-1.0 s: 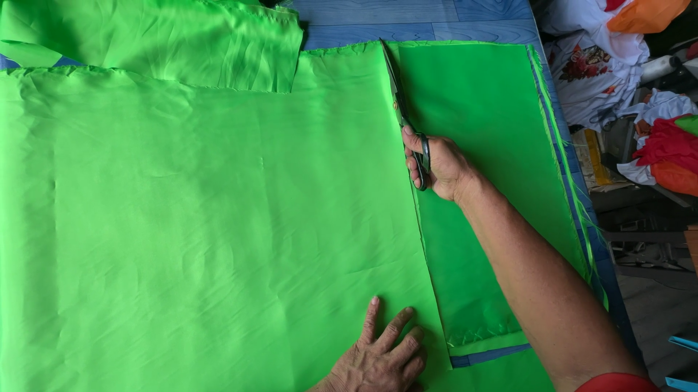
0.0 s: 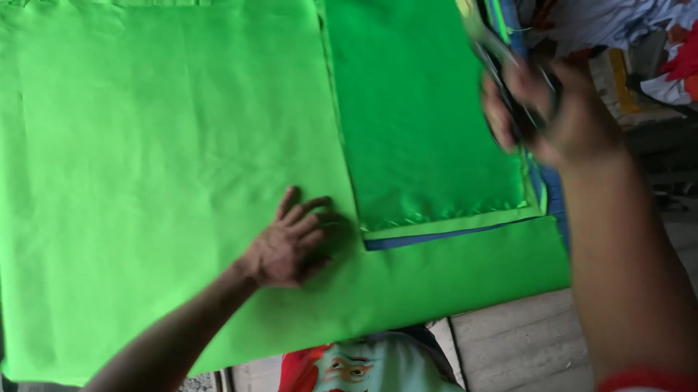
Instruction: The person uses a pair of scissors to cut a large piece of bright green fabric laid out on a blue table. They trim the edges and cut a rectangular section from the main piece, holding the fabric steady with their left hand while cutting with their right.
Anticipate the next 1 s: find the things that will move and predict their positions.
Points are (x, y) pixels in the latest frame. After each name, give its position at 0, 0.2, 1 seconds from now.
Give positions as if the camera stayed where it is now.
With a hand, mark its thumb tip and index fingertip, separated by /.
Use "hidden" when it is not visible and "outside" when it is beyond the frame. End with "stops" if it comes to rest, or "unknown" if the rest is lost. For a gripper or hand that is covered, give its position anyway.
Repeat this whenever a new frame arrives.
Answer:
black-handled tailor's scissors: (491, 49) (616, 199) (662, 207)
left hand: (333, 260)/(341, 233) (332, 241)/(336, 226) (505, 120)/(486, 96)
right hand: (518, 74)/(497, 100) (666, 271)/(632, 265) (694, 247)/(677, 254)

